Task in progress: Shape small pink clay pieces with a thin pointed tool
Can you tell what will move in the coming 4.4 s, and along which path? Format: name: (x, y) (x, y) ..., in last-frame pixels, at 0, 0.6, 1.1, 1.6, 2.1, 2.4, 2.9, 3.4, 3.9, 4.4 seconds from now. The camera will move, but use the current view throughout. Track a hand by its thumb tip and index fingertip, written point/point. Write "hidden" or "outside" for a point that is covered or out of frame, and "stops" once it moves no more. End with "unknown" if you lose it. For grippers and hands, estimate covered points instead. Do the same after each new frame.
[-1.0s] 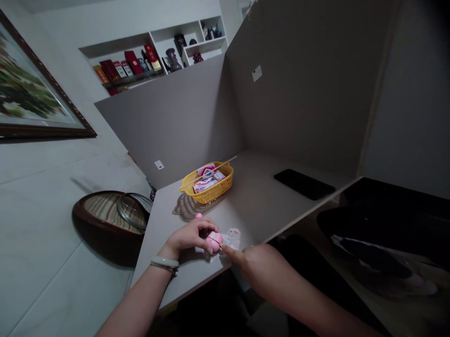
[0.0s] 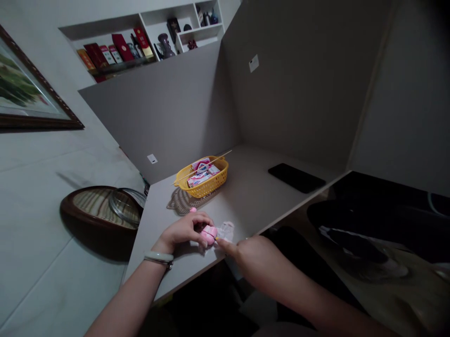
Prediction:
yellow and black utility knife: (216, 240) (214, 238) (214, 237) (216, 239) (221, 242) (225, 244) (218, 241) (214, 239) (217, 241) (220, 241)

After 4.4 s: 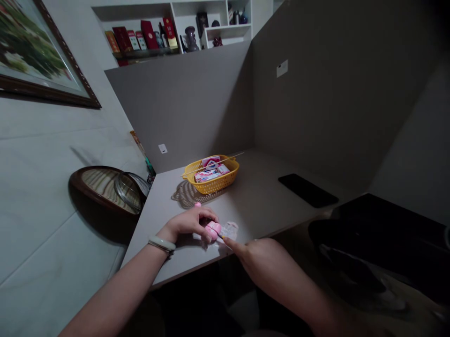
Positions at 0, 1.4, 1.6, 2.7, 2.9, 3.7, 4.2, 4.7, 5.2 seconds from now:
yellow and black utility knife: (223, 238) (262, 241) (259, 241) (246, 243) (243, 244) (235, 240) stops
smooth pink clay chunk: (213, 231) (192, 184) (196, 190) (217, 232) stops
left hand: (211, 242)/(218, 228) (186, 176)/(197, 184) (189, 181)/(198, 188) (219, 241)/(223, 226) (220, 244)/(223, 227) (220, 246)/(223, 227) (221, 245)/(224, 227) (222, 246)/(224, 228) (222, 240)/(224, 224)
right hand: (246, 254)/(223, 237) (283, 259)/(263, 241) unknown

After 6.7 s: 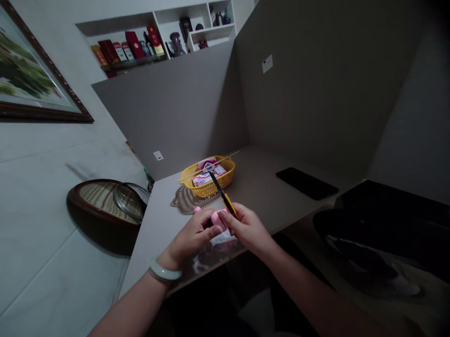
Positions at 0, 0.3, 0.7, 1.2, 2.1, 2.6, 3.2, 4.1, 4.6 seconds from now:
yellow and black utility knife: (227, 201) (224, 203) (230, 199) (235, 196) (244, 194) (233, 202) (250, 215) (258, 234) (254, 245)
smooth pink clay chunk: (219, 220) (217, 220) (223, 219) (232, 209) (239, 205) (238, 207) stops
ridged pink clay chunk: hidden hidden (215, 222) (214, 215) (208, 206) (201, 201) (200, 199) (198, 218) (192, 234)
left hand: (225, 226)/(223, 230) (222, 225)/(221, 230) (219, 224)/(219, 232) (215, 217)/(220, 217) (210, 209)/(213, 208) (203, 202)/(206, 202) (201, 201)/(205, 200) (195, 219)/(200, 210) (200, 243)/(191, 224)
right hand: (219, 212)/(223, 219) (217, 216)/(222, 224) (223, 209)/(226, 221) (234, 196)/(228, 214) (238, 198)/(235, 211) (233, 210)/(238, 210) (257, 225)/(255, 227) (270, 247)/(257, 247) (266, 256)/(255, 258)

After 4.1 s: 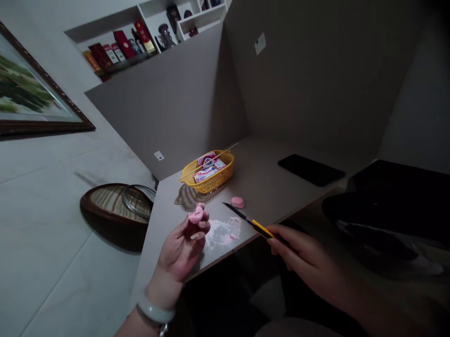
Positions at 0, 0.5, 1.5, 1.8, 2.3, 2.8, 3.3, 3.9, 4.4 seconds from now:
yellow and black utility knife: (258, 227) (255, 238) (248, 244) (244, 241) (238, 248) (250, 231) (273, 214) (277, 213) (273, 218)
smooth pink clay chunk: (238, 202) (238, 202) (238, 202) (238, 202) (238, 202) (238, 202) (238, 202) (239, 204) (218, 227)
ridged pink clay chunk: (198, 215) (193, 231) (204, 246) (196, 247) (194, 247) (210, 242) (220, 198) stops
left hand: (194, 217)/(199, 207) (201, 239)/(192, 222) (210, 251)/(197, 241) (203, 250)/(187, 243) (202, 250)/(185, 246) (213, 246)/(201, 236) (223, 201)/(221, 195) (243, 205)/(242, 204) (224, 231)/(224, 228)
right hand: (270, 239)/(258, 239) (268, 248)/(257, 250) (267, 246)/(256, 251) (272, 250)/(255, 250) (277, 260)/(244, 243) (278, 242)/(255, 230) (297, 228)/(277, 213) (302, 226)/(281, 212) (291, 227)/(273, 218)

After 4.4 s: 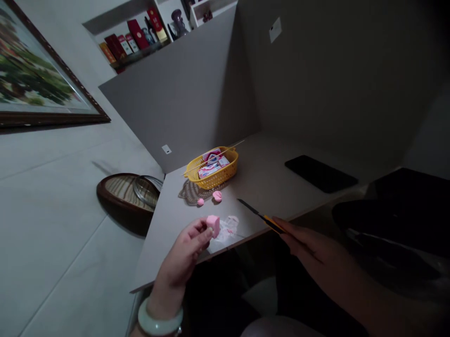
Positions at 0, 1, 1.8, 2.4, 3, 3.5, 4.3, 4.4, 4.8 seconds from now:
yellow and black utility knife: (269, 221) (240, 243) (237, 252) (237, 252) (236, 253) (236, 253) (236, 246) (236, 247) (233, 254)
smooth pink clay chunk: (213, 225) (216, 239) (215, 238) (216, 237) (216, 238) (216, 239) (211, 233) (209, 233) (207, 238)
left hand: (216, 229)/(219, 226) (213, 244)/(212, 239) (212, 248)/(212, 245) (214, 246)/(212, 243) (214, 246)/(213, 246) (214, 245)/(206, 240) (213, 236)/(205, 232) (212, 239)/(204, 234) (205, 248)/(198, 247)
right hand: (285, 232)/(269, 221) (269, 265)/(246, 247) (272, 282)/(242, 254) (275, 280)/(241, 252) (269, 279)/(239, 251) (273, 283)/(240, 253) (242, 258)/(231, 248) (244, 262)/(230, 249) (253, 277)/(227, 253)

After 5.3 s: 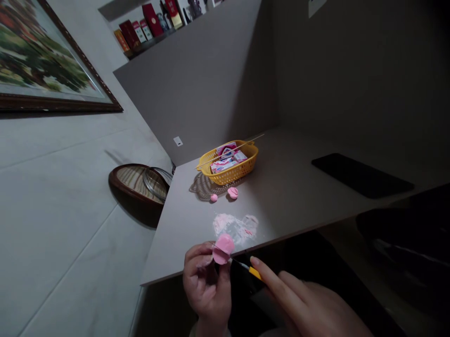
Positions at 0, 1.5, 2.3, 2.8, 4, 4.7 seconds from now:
yellow and black utility knife: (254, 272) (256, 256) (255, 257) (257, 258) (265, 260) (244, 243)
smooth pink clay chunk: (223, 249) (232, 236) stops
left hand: (222, 257)/(213, 262) (228, 245)/(226, 242) (229, 242)/(230, 242) stops
right hand: (288, 311)/(249, 263) (289, 286)/(258, 256) (301, 300)/(258, 255) (301, 302)/(259, 256) (301, 299)/(265, 257) (278, 273)/(253, 245)

